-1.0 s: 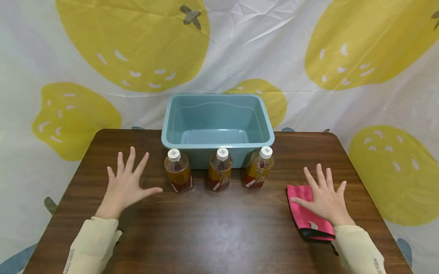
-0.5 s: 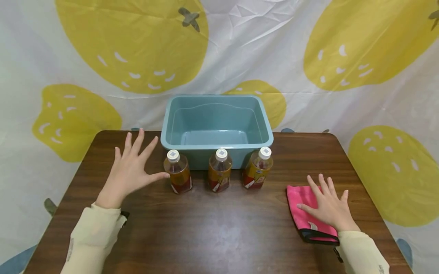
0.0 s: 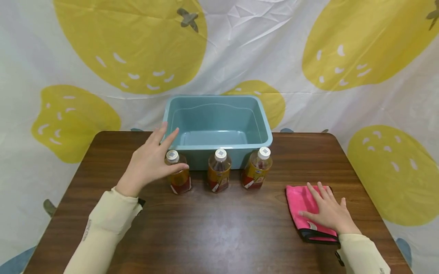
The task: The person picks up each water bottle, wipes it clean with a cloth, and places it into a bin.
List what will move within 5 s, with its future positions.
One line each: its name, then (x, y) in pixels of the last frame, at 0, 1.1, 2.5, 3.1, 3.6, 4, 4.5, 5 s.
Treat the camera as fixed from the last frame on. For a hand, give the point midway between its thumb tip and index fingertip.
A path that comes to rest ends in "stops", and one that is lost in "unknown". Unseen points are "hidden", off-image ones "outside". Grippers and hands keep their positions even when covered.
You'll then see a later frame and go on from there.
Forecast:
left hand: (188, 147) (240, 147) (263, 157) (263, 160) (263, 161) (263, 163) stops
right hand: (300, 195) (299, 202) (299, 202) (299, 203) (297, 204) (297, 207) (299, 208) (307, 199)

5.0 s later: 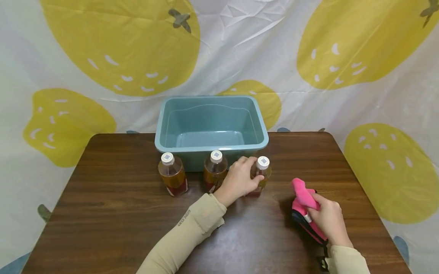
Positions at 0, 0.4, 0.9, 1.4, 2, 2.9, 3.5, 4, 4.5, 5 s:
pink cloth with black trim: (307, 209) (295, 193) (277, 181) (274, 180) (274, 181) (268, 203) (275, 181) (275, 183) (268, 202) (275, 190)
right hand: (304, 199) (298, 186) (277, 172) (272, 172) (273, 178) (268, 192) (274, 174) (275, 178) (268, 193) (273, 181)

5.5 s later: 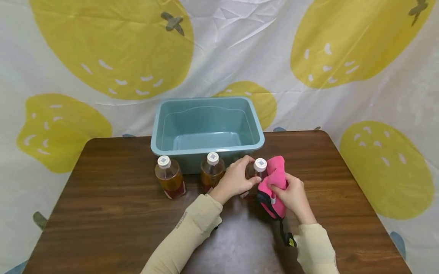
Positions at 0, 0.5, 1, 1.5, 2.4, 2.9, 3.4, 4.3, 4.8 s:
pink cloth with black trim: (272, 187) (264, 203) (269, 203) (282, 199) (273, 181) (272, 182) (274, 185) (272, 194) (272, 184)
right hand: (270, 181) (264, 193) (270, 192) (282, 192) (271, 173) (271, 177) (272, 181) (269, 185) (270, 178)

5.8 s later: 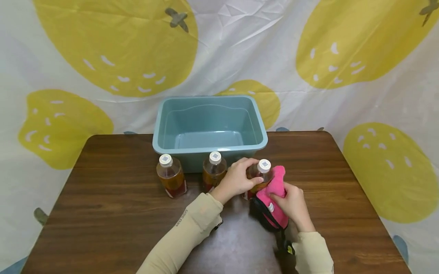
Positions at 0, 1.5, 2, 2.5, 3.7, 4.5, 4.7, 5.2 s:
pink cloth with black trim: (272, 199) (268, 204) (271, 205) (282, 191) (276, 181) (271, 201) (271, 201) (279, 180)
right hand: (272, 189) (268, 195) (271, 195) (283, 185) (276, 176) (270, 192) (270, 193) (276, 175)

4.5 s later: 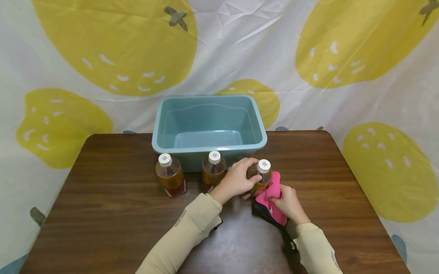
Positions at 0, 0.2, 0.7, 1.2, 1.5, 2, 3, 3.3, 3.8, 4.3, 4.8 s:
pink cloth with black trim: (270, 200) (270, 200) (278, 179) (277, 182) (272, 197) (274, 195) (276, 189) (272, 198) (271, 200) (276, 200) (280, 189)
right hand: (269, 192) (269, 192) (276, 175) (276, 179) (271, 190) (273, 187) (275, 184) (270, 191) (269, 192) (273, 191) (279, 183)

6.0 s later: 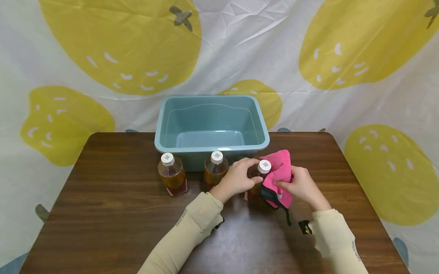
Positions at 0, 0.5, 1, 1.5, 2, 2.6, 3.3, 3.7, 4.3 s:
pink cloth with black trim: (277, 180) (272, 199) (277, 189) (280, 179) (276, 192) (275, 194) (279, 176) (280, 179) (275, 191)
right hand: (275, 177) (270, 192) (274, 183) (277, 175) (273, 188) (273, 188) (276, 174) (277, 176) (273, 187)

